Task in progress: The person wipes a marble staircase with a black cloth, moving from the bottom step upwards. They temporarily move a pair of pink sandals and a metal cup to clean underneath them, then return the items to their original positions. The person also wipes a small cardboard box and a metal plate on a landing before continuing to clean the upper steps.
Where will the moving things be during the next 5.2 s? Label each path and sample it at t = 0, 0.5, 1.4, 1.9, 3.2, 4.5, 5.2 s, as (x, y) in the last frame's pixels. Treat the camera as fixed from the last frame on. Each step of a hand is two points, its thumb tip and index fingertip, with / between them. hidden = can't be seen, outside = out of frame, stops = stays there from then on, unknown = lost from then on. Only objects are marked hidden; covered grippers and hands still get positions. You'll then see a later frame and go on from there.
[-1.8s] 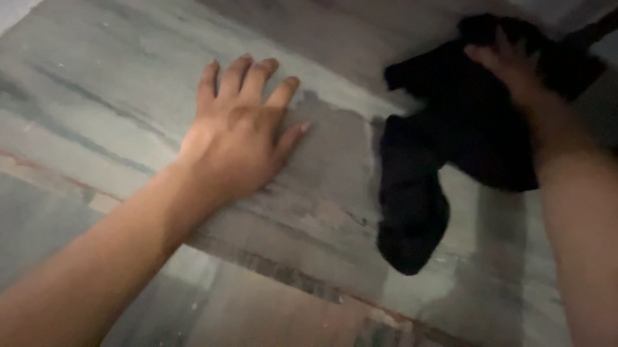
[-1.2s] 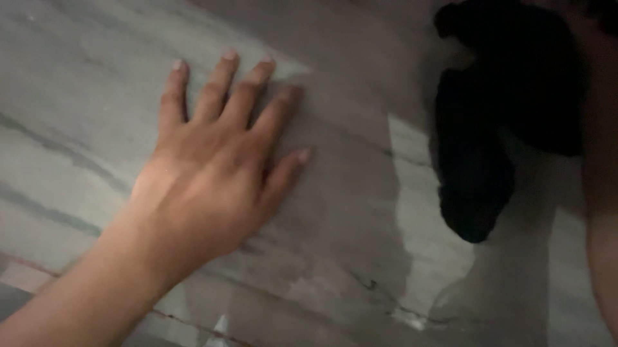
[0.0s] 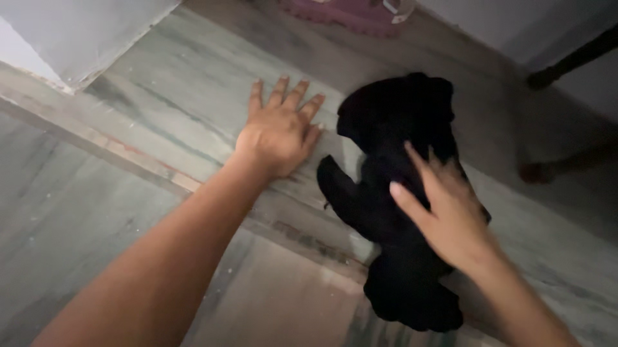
black cloth: (401, 178) (457, 128) (467, 129) (447, 97) (397, 100) (406, 93) (373, 7)
pair of pink sandals: (333, 12) (333, 12) (333, 12) (333, 12) outside (201, 85) (186, 57)
left hand: (319, 126)/(318, 92) (319, 126)/(317, 91) (322, 128)/(321, 86) (323, 129)/(321, 90) (327, 34)/outside (208, 63)/(198, 46) (207, 69)/(206, 37)
right hand: (386, 191)/(405, 148) (468, 112)/(495, 102) (472, 140)/(486, 113) (421, 101)/(451, 86) (371, 110)/(396, 86) (387, 67)/(415, 54) outside

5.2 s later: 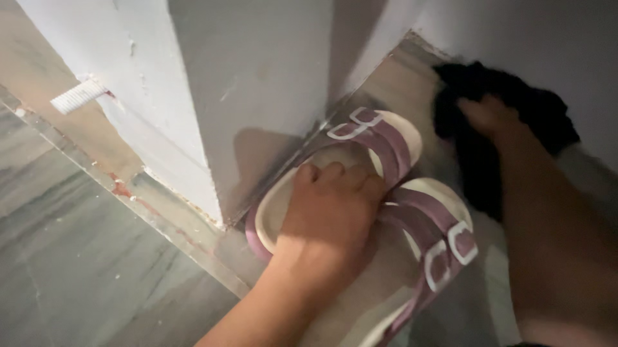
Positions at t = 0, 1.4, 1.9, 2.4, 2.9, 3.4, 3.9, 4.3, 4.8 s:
black cloth: (492, 120) (534, 171) (561, 178) (420, 74) (509, 179) (585, 248) (578, 239) (575, 238) (575, 261)
pair of pink sandals: (367, 222) (368, 232) (357, 235) (367, 228) (361, 230) (431, 102) (444, 90) stops
left hand: (374, 225)/(381, 191) (382, 213)/(372, 198) (371, 219)/(372, 199) (373, 218)/(382, 192) (377, 218)/(381, 201) (466, 87)/(471, 80) (440, 161)/(423, 134) (446, 139)/(429, 118) (317, 225)/(335, 203)
right hand: (460, 100)/(488, 96) (547, 191)/(575, 184) (536, 161)/(577, 163) (384, 103)/(399, 70) (516, 207)/(527, 182) (592, 257)/outside (586, 247)/(614, 242) (583, 252)/outside (561, 270)/(591, 250)

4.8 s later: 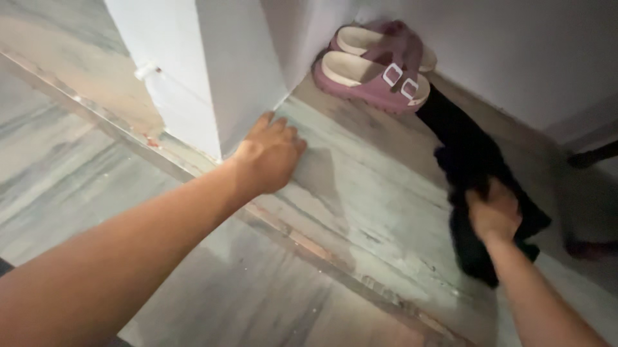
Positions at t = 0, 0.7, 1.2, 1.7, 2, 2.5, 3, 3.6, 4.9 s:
black cloth: (480, 183) (488, 246) (381, 146) (339, 119) (320, 164) (324, 229) (491, 276) (331, 126) (327, 150)
left hand: (284, 161)/(296, 148) (262, 178)/(270, 153) (263, 198)/(278, 150) (263, 198)/(280, 150) (265, 178)/(275, 138) (266, 203)/(274, 177) (268, 219)/(273, 167) (269, 221)/(268, 171) (286, 210)/(284, 158)
right hand: (469, 190)/(491, 175) (493, 220)/(529, 237) (368, 160)/(399, 138) (321, 128)/(346, 109) (275, 194)/(287, 155) (320, 272)/(312, 225) (480, 258)/(516, 240) (302, 130)/(325, 92) (319, 152)/(334, 121)

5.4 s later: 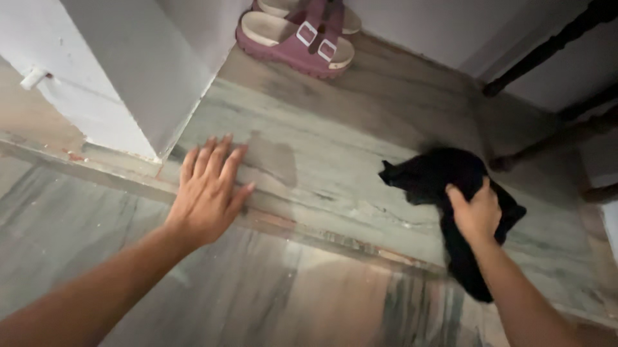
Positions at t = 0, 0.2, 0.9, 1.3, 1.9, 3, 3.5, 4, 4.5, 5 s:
black cloth: (459, 198) (400, 214) (312, 187) (508, 249) (551, 298) (206, 269) (324, 295) (245, 320) (140, 258) outside
left hand: (250, 185)/(241, 143) (247, 181)/(239, 141) (283, 204)/(280, 157) (278, 224)/(280, 184) (262, 233)/(262, 190) (188, 225)/(176, 178) (236, 237)/(226, 211) (171, 274)/(169, 262) (91, 181)/(94, 167) outside
right hand: (447, 188)/(483, 173) (378, 209)/(409, 190) (292, 190)/(308, 153) (512, 228)/(551, 217) (570, 291)/(609, 318) (211, 248)/(196, 241) (373, 273)/(341, 248) (307, 264)/(275, 257) (153, 267)/(175, 237) outside/(10, 37)

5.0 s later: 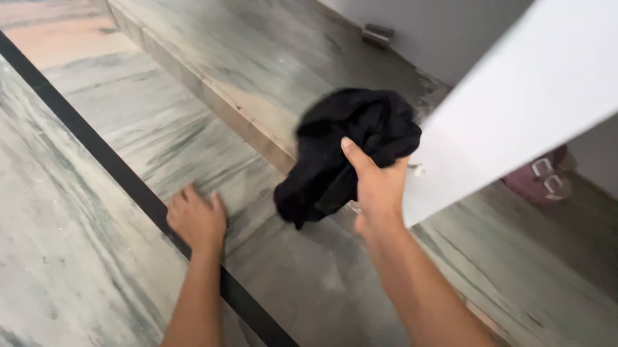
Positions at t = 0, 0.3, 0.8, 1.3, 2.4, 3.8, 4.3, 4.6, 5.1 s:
black cloth: (348, 145) (314, 148) (304, 121) (300, 94) (285, 62) (348, 80) (350, 71) stops
left hand: (216, 193)/(192, 184) (220, 203)/(201, 189) (219, 198)/(199, 181) (218, 203)/(199, 184) (260, 82)/(259, 65) (236, 55)/(231, 43) stops
right hand: (349, 147)/(382, 132) (319, 153)/(363, 131) (291, 126)/(314, 97) (281, 100)/(287, 70) (309, 134)/(315, 106) (392, 98)/(420, 86) (389, 51)/(420, 31) (394, 31)/(419, 26) (382, 41)/(395, 32)

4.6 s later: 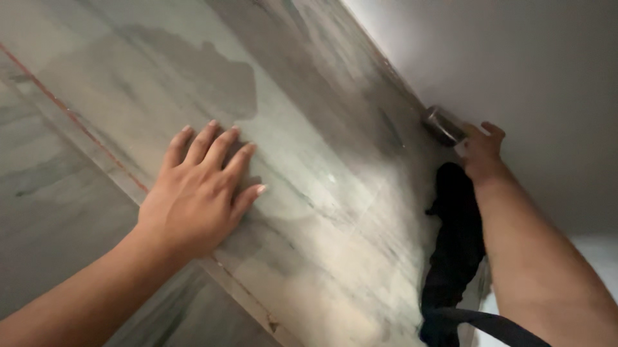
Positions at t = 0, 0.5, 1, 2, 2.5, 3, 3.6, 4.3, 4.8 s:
black cloth: (454, 246) (454, 246) (454, 246) (438, 164) (476, 210) (454, 267) (459, 202) (433, 149) (463, 256)
metal cup: (444, 126) (432, 132) (313, 207) (267, 176) (272, 173) (268, 169) (278, 176) stops
left hand: (261, 186)/(250, 141) (260, 185)/(245, 142) (331, 212)/(307, 158) (271, 190)/(243, 147) (274, 183)/(245, 146) (271, 179)/(242, 146) (282, 192)/(256, 150) (279, 193)/(251, 154) (277, 187)/(253, 148)
right hand: (461, 126)/(486, 124) (452, 147)/(467, 134) (387, 217)/(389, 205) (423, 148)/(448, 133) (471, 200)/(494, 195) (447, 258)/(474, 259) (451, 155)/(482, 180) (426, 148)/(440, 136) (451, 249)/(485, 259)

